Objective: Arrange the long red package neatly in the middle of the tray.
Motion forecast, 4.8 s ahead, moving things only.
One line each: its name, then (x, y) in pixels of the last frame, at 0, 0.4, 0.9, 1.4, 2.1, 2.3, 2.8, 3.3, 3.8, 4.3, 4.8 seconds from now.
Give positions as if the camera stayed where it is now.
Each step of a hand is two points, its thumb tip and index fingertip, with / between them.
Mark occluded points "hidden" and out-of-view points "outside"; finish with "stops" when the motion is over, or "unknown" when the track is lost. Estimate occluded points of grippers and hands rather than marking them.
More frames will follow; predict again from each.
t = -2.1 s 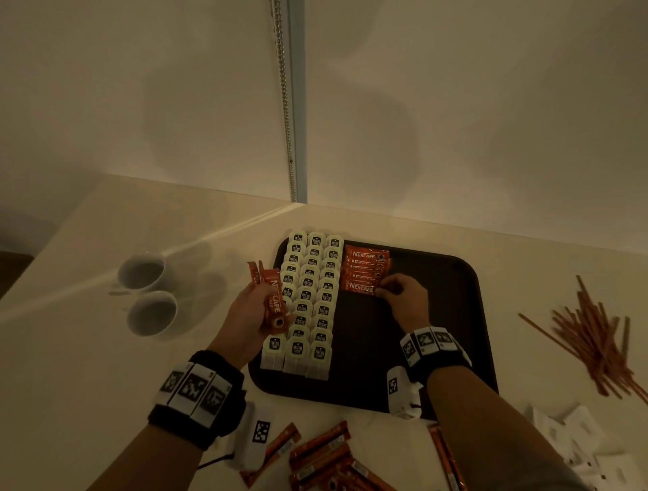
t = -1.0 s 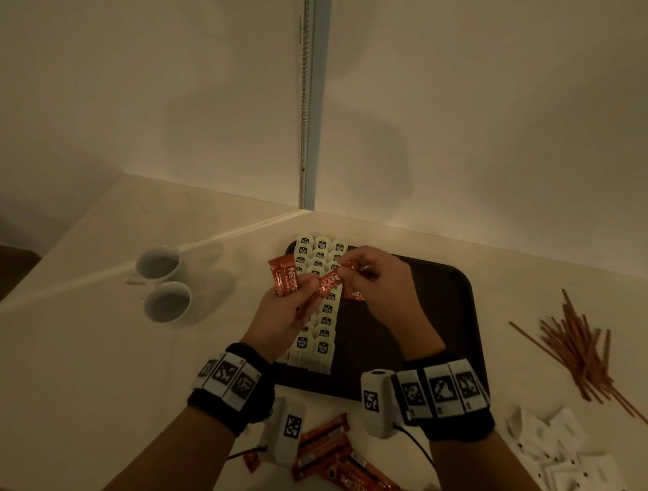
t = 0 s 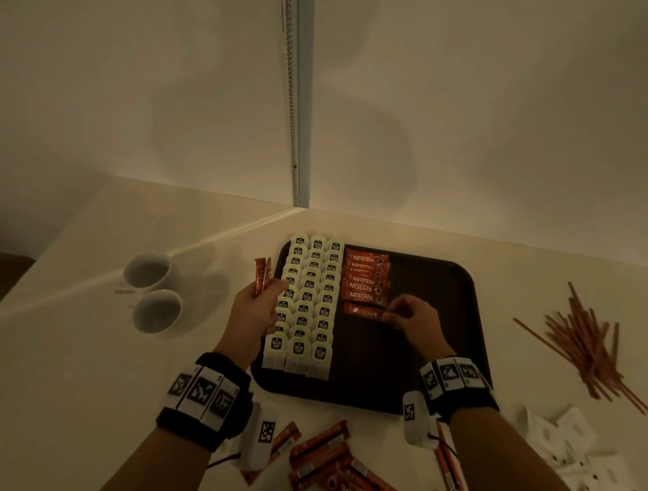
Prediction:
red Nescafe sachet: (364, 312) (362, 297) (361, 296) (361, 300) (361, 300) (361, 300) (361, 300) (361, 300) (361, 300) (361, 300) hidden
red Nescafe sachet: (267, 277) (264, 276) (284, 289) (322, 283) (319, 285) (332, 284) (334, 287) (335, 289) (362, 314) (361, 299) (362, 302)
red Nescafe sachet: (259, 277) (257, 277) (271, 279) (301, 282) (269, 272) (285, 277) (290, 275) (287, 272) (268, 277) (276, 289) (318, 287)
left hand: (285, 282)/(278, 292) (282, 284)/(277, 291) (289, 285)/(298, 287) (320, 299)/(319, 291) (308, 286)/(305, 275) (317, 289)/(325, 277) (324, 291)/(327, 278) (316, 287)/(323, 275) (280, 274)/(298, 280) (273, 278)/(293, 294) (303, 297)/(305, 288)
right hand: (385, 315)/(388, 308) (380, 300)/(383, 293) (380, 299)/(384, 293) (349, 272)/(350, 261) (334, 280)/(338, 270) (334, 264)/(339, 261) (342, 274)/(342, 274) (356, 287)/(350, 278) (381, 319)/(382, 312) (378, 303)/(381, 296) (368, 281)/(371, 279)

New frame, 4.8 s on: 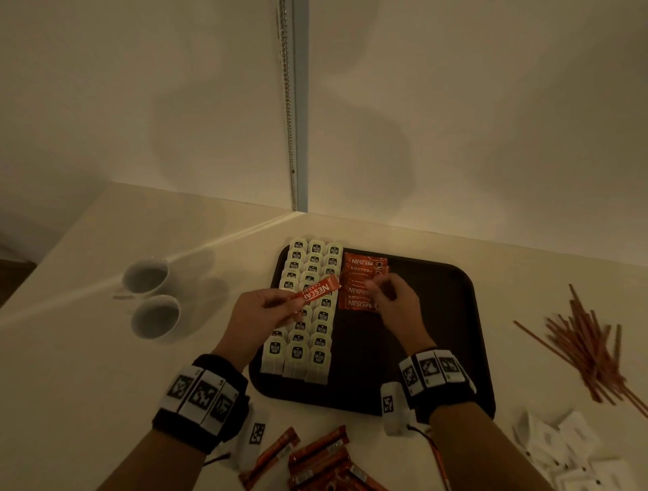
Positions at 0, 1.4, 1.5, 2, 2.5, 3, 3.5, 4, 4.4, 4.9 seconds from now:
red Nescafe sachet: (316, 292) (324, 286) (323, 286) (361, 298) (358, 311) (361, 308) (362, 314) stops
red Nescafe sachet: hidden hidden hidden hidden hidden hidden outside (444, 472) (419, 469) (423, 462)
left hand: (300, 301)/(303, 293) (309, 290)/(310, 275) (308, 286)/(309, 273) (292, 296)/(295, 282) (210, 383)/(221, 378) (196, 400)/(210, 394) (193, 407)/(206, 402) (185, 464)/(202, 460) outside/(181, 485) (166, 485)/(184, 480)
right hand: (366, 285)/(369, 283) (342, 284)/(340, 274) (345, 287)/(341, 276) (382, 305)/(382, 300) (377, 315)/(377, 308) (378, 311)/(381, 303) (387, 324)/(388, 318) outside/(441, 438) outside/(416, 462) (423, 478)/(420, 443)

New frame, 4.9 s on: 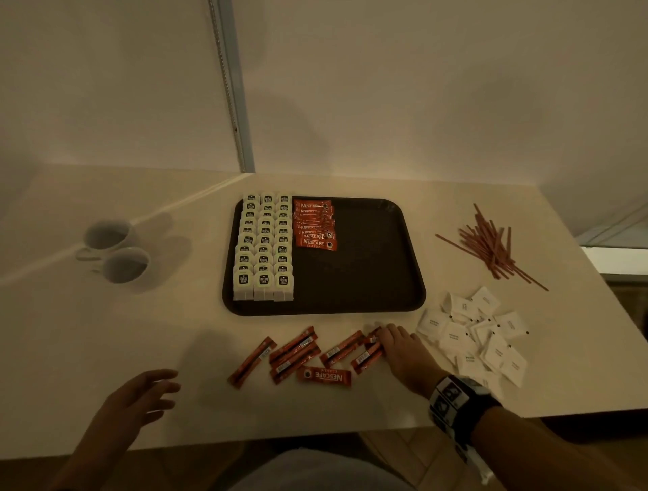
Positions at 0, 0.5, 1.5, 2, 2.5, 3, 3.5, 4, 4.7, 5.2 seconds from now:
red Nescafe sachet: (375, 336) (332, 248) (299, 182) (275, 181) (303, 176) (298, 184) (300, 188) (317, 247) (311, 243) (311, 243)
red Nescafe sachet: hidden hidden (302, 217) (282, 207) (267, 209) (267, 199) (261, 215) (236, 234) (239, 236) (263, 222)
red Nescafe sachet: hidden hidden (278, 180) (252, 187) (250, 189) (252, 179) (246, 193) (225, 208) (227, 214) (238, 242)
red Nescafe sachet: hidden hidden (273, 179) (246, 185) (244, 187) (246, 179) (240, 190) (220, 206) (222, 212) (228, 217)
left hand: (163, 384)/(178, 380) (285, 279)/(281, 243) (291, 176)/(309, 177) (263, 174)/(279, 175) (284, 186)/(281, 187) (287, 184)/(284, 176) (276, 196)/(274, 190) (245, 208)/(243, 212) (244, 223)/(249, 220) (255, 215)/(257, 216)
right hand: (376, 349)/(372, 328) (329, 258)/(321, 256) (290, 187)/(282, 216) (293, 192)/(295, 193) (316, 173)/(306, 170) (305, 187)/(305, 179) (322, 188)/(316, 181) (335, 252)/(332, 246) (326, 243)/(328, 237) (326, 242)/(331, 235)

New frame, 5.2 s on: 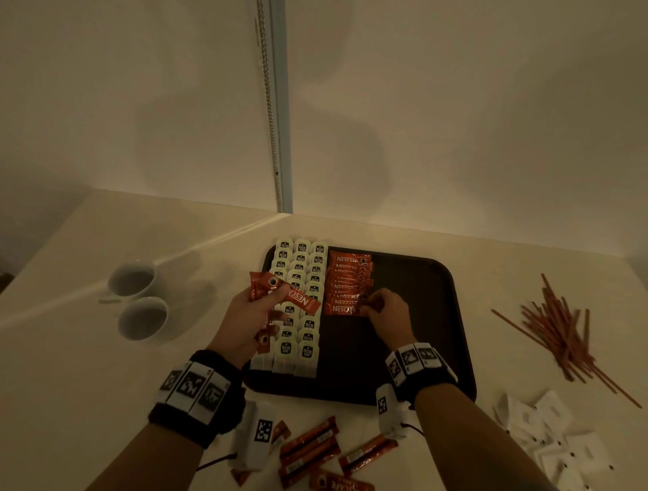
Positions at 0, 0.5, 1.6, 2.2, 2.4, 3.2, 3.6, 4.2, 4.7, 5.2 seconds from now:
red Nescafe sachet: (294, 296) (300, 285) (317, 275) (346, 322) stops
red Nescafe sachet: (263, 316) (274, 304) (276, 280) (260, 305) (262, 308) (299, 296) (315, 280) (317, 279) (323, 276) (351, 328)
red Nescafe sachet: (256, 286) (264, 274) (275, 260) (259, 276) (262, 278) (267, 283) (280, 288) (281, 283) (275, 267) (258, 294)
left hand: (286, 286)/(288, 285) (293, 262)/(301, 272) (306, 269)/(307, 269) (266, 282)/(266, 286) (268, 286)/(272, 290) (292, 285)/(295, 283) (303, 284)/(301, 271) (312, 282)/(317, 271) (304, 267)/(305, 265) (259, 286)/(265, 289)
right hand: (362, 307)/(368, 299) (312, 302)/(316, 297) (341, 276)/(339, 269) (365, 327)/(364, 319) (362, 318)/(364, 308) (362, 294)/(364, 293) (332, 269)/(334, 260) (340, 259)/(343, 257) (349, 275)/(347, 268) (370, 330)/(371, 326)

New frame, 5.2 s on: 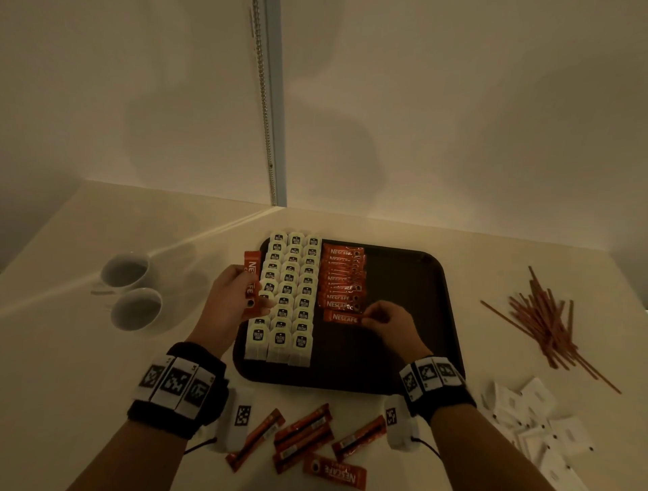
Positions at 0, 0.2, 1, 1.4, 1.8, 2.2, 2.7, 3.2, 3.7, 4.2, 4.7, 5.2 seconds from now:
red Nescafe sachet: (252, 283) (252, 283) (288, 265) (321, 262) (304, 276) (304, 272) (309, 267) (333, 276) (339, 322) (337, 314) (341, 322) (341, 322)
left hand: (253, 276)/(259, 279) (252, 273)/(257, 274) (282, 282)/(281, 272) (309, 283)/(303, 265) (291, 273)/(299, 263) (291, 276)/(301, 261) (291, 263)/(293, 252) (279, 282)/(281, 266) (178, 434)/(187, 425) (170, 456)/(181, 445) (173, 449)/(186, 442) (263, 441)/(250, 420)
right hand: (363, 321)/(364, 316) (360, 314)/(360, 308) (354, 294)/(359, 289) (308, 276)/(310, 257) (321, 261)/(321, 256) (314, 255)/(312, 247) (333, 266)/(330, 257) (358, 280)/(357, 274) (355, 325)/(356, 319) (354, 315)/(359, 310) (345, 320)/(349, 312) (342, 474)/(344, 408)

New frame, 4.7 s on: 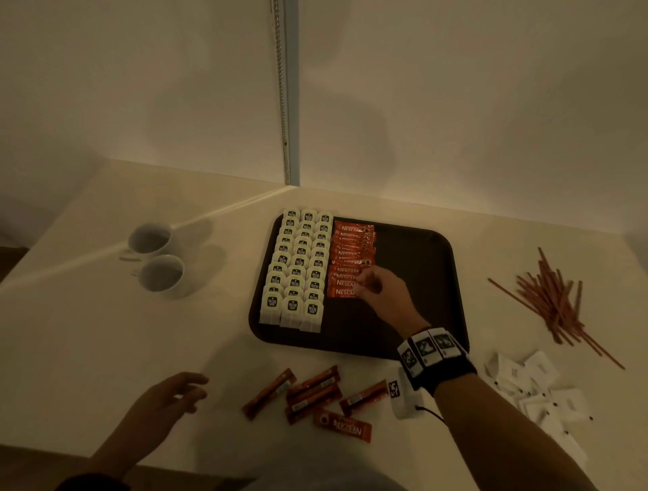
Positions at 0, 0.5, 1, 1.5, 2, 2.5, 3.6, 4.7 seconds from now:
red Nescafe sachet: (342, 424) (342, 424) (345, 400) (349, 378) (332, 274) (367, 230) (343, 218) (347, 292)
bunch of red Nescafe sachets: (313, 394) (310, 395) (318, 376) (311, 361) (312, 257) (316, 223) (301, 201) (281, 236)
left hand: (196, 395)/(207, 389) (277, 395)/(265, 376) (324, 401)/(314, 361) (310, 374)/(313, 360) (326, 243)/(337, 241) (345, 232)/(340, 230) (330, 210)/(324, 208) (286, 234)/(295, 229)
right hand: (355, 289)/(359, 281) (349, 426)/(352, 370) (346, 411)/(350, 383) (356, 386)/(354, 374) (329, 263)/(338, 256) (360, 228)/(371, 212) (362, 224)/(356, 217) (362, 296)/(364, 290)

